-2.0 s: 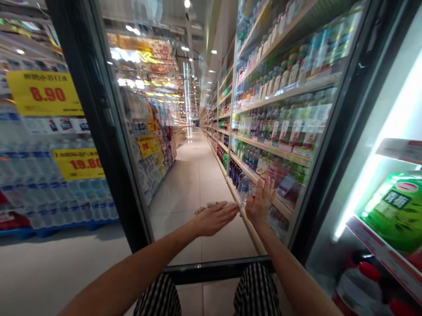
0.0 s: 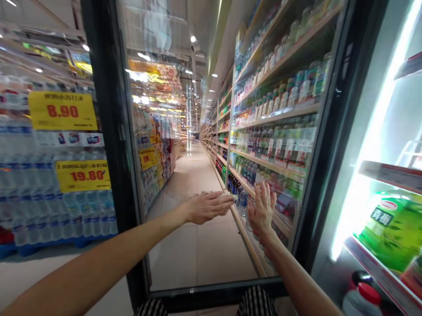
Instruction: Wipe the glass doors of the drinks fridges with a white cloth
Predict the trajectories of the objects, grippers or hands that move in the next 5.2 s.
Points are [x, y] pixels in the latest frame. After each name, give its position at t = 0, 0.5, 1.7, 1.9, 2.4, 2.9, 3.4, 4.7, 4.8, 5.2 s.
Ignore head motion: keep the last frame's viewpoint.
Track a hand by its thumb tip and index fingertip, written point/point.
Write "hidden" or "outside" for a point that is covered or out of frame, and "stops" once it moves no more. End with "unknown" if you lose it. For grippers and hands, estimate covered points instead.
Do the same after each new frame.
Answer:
white cloth: [212, 199] [214, 158] [224, 178] [217, 164] [221, 179] [240, 163] [253, 143] [188, 106] [191, 129] [219, 144]
left hand: [218, 204]/[231, 199] [229, 173]/[237, 161] [213, 173]/[218, 157] [207, 170]/[206, 153] [201, 174]/[198, 156] [200, 174]/[197, 155] [184, 169]/[186, 151] [140, 145]/[126, 117] [148, 145]/[137, 119] [190, 156]/[185, 135]
right hand: [252, 201]/[256, 186] [257, 200]/[263, 186] [221, 186]/[223, 169] [214, 178]/[213, 163] [228, 187]/[223, 174] [244, 172]/[239, 159] [249, 150]/[247, 135] [187, 129]/[179, 112] [194, 142]/[184, 128] [221, 153]/[215, 140]

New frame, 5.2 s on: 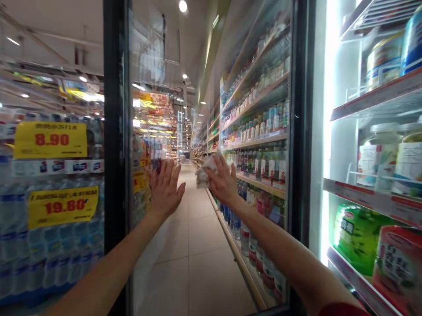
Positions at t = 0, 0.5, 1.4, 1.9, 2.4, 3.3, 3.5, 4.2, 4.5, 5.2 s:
white cloth: [210, 171] [242, 195] [231, 232] [226, 208] [205, 210] [171, 247] [201, 216] [233, 223] [238, 240] [275, 220]
left hand: [184, 184]/[180, 166] [197, 196]/[195, 179] [208, 233]/[210, 216] [193, 238]/[192, 221] [169, 244]/[166, 226] [146, 260]/[142, 240] [159, 254]/[154, 235] [203, 242]/[203, 223] [208, 240]/[208, 222] [219, 230]/[220, 214]
right hand: [212, 179]/[206, 168] [245, 195]/[240, 184] [233, 235]/[227, 223] [223, 223]/[221, 210] [205, 228]/[201, 216] [175, 254]/[166, 246] [201, 236]/[195, 225] [232, 235]/[228, 223] [240, 241]/[234, 232] [272, 231]/[271, 216]

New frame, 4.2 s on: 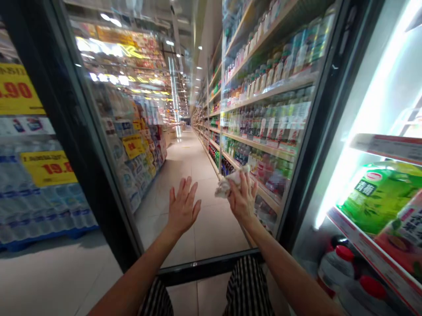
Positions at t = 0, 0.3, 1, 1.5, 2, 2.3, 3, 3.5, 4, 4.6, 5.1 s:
white cloth: [231, 183] [236, 199] [279, 182] [265, 190] [236, 175] [224, 180] [233, 154] [230, 160] [205, 159] [155, 137] [185, 169]
left hand: [199, 200]/[197, 183] [204, 199]/[203, 182] [216, 190]/[217, 174] [210, 187]/[211, 170] [198, 178]/[197, 160] [194, 175]/[191, 156] [177, 167]/[170, 146] [184, 165]/[180, 144] [218, 175]/[220, 153] [177, 155]/[172, 137] [185, 172]/[195, 160]
right hand: [230, 195]/[227, 184] [238, 201]/[232, 192] [273, 192]/[275, 178] [265, 192]/[266, 178] [238, 180]/[232, 170] [234, 178]/[226, 169] [237, 161]/[234, 146] [235, 164]/[228, 154] [212, 170]/[209, 155] [245, 158]/[248, 142] [243, 160]/[247, 143]

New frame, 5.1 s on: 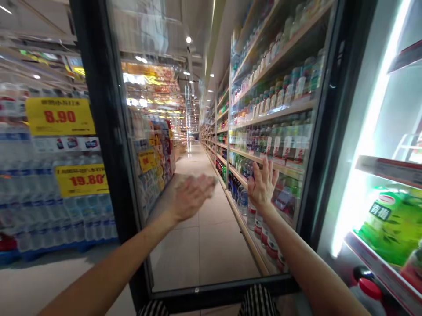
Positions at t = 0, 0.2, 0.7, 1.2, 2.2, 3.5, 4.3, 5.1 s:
white cloth: [196, 186] [154, 147] [207, 162] [207, 153] [206, 135] [181, 170] [182, 167] [214, 173]
left hand: [196, 188]/[206, 178] [185, 168]/[184, 152] [213, 168]/[221, 157] unknown
right hand: [250, 177]/[253, 162] [250, 178]/[253, 163] [251, 179]/[253, 164] [255, 178]/[258, 163] [258, 180]/[265, 164] stops

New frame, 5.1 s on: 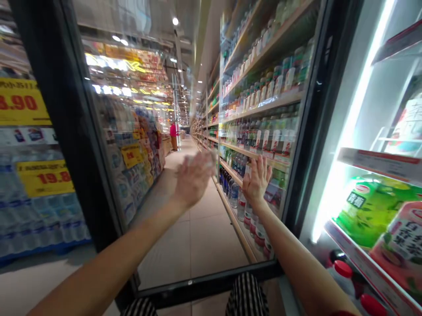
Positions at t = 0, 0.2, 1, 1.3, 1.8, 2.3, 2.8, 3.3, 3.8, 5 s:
white cloth: [198, 168] [193, 159] [209, 174] [207, 166] [234, 157] [220, 165] [216, 171] [221, 184] [267, 181] [266, 188]
left hand: [201, 175]/[207, 163] [205, 174]/[214, 163] [216, 187]/[224, 174] [197, 183]/[191, 157] [190, 179]/[184, 159] [190, 180]/[184, 159] [189, 181]/[184, 161] [188, 185]/[185, 166] [196, 203]/[197, 187] [196, 203]/[197, 186]
right hand: [246, 175]/[252, 158] [246, 175]/[252, 159] [240, 180]/[244, 163] [199, 181]/[195, 167] [232, 167]/[232, 153] [223, 172]/[223, 166] [219, 181]/[214, 169] [224, 191]/[217, 181] [249, 190]/[250, 177] [251, 200]/[256, 187]

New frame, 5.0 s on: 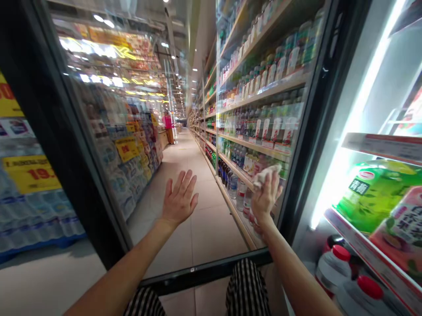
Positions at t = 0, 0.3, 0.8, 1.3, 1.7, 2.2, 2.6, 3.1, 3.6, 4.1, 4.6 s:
white cloth: [267, 177] [229, 196] [253, 189] [272, 189] [273, 197] [262, 208] [259, 185] [225, 194] [248, 181] [263, 156] [192, 181]
left hand: [195, 194]/[196, 177] [197, 197]/[197, 180] [198, 198]/[197, 182] [199, 199]/[198, 182] [199, 202]/[198, 186] unknown
right hand: [252, 190]/[257, 176] [234, 203]/[226, 194] [246, 201]/[244, 189] [256, 200]/[263, 187] [257, 207]/[264, 194] [252, 217]/[255, 205] [249, 200]/[250, 187] [235, 198]/[229, 186] [244, 188]/[240, 176] [248, 169]/[250, 154] [200, 191]/[188, 181]

